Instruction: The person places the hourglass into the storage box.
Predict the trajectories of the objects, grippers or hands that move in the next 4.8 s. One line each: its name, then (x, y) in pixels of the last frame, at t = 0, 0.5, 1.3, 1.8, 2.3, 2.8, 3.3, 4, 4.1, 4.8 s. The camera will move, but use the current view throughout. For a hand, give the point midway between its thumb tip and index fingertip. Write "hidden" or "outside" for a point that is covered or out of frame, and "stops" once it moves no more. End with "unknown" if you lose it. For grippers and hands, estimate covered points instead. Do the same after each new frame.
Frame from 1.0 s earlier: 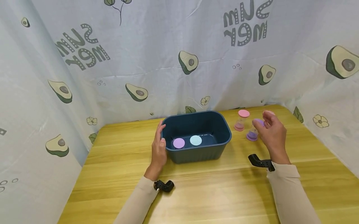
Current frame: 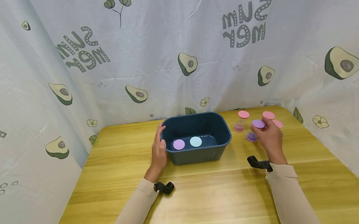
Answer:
purple hourglass: (255, 131) (255, 131) (250, 127) (246, 123) (242, 123) (239, 122) (227, 124) (219, 129) (219, 130) (216, 133)
right hand: (265, 123) (265, 126) (260, 118) (256, 115) (252, 114) (247, 113) (235, 115) (226, 121) (225, 122) (223, 126)

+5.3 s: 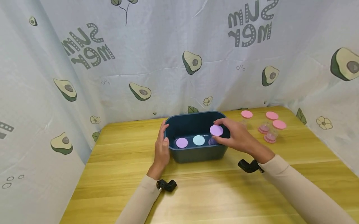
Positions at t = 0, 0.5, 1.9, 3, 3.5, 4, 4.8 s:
right hand: (222, 132) (222, 134) (220, 139) (219, 141) (217, 133) (219, 127) (237, 118)

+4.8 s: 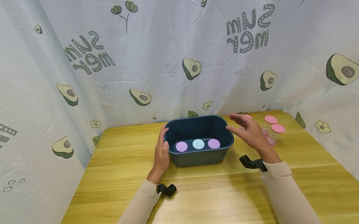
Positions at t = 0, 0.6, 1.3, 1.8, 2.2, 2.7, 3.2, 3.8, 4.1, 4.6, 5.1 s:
pink hourglass: (274, 135) (274, 135) (274, 135) (274, 135) (274, 136) (273, 136) (274, 137) (272, 135) (270, 135) (264, 133) (256, 126)
right hand: (236, 122) (261, 121) (283, 121) (286, 125) (285, 128) (284, 129) (285, 130) (284, 128) (281, 128) (274, 125) (267, 118)

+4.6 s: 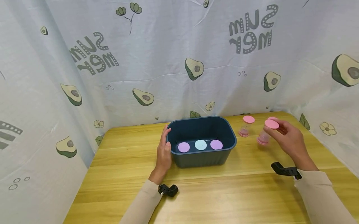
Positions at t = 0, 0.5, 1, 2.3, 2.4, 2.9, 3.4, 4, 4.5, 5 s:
pink hourglass: (267, 133) (260, 126) (253, 119) (215, 120) (212, 121) (200, 125) (190, 126) (184, 129) (183, 133) (184, 135)
right hand: (278, 126) (270, 119) (263, 111) (220, 110) (217, 112) (204, 116) (194, 118) (188, 123) (187, 130) (187, 131)

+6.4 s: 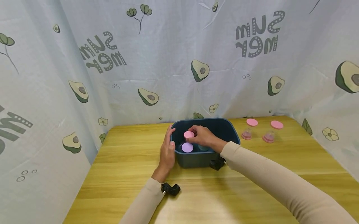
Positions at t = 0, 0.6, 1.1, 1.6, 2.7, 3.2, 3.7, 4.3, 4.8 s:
right hand: (194, 137) (193, 137) (192, 135) (194, 127) (219, 123) (228, 120) (235, 118) (246, 116) (255, 116)

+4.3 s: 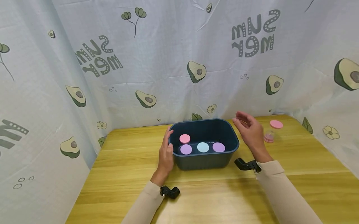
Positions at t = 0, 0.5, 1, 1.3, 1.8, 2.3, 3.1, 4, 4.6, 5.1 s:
pink hourglass: (247, 129) (247, 129) (247, 129) (247, 129) (247, 129) (247, 129) (248, 129) (248, 129) (247, 125) (247, 121)
right hand: (243, 116) (253, 116) (258, 118) (260, 118) (262, 119) (261, 121) (259, 123) (259, 123) (259, 119) (258, 115)

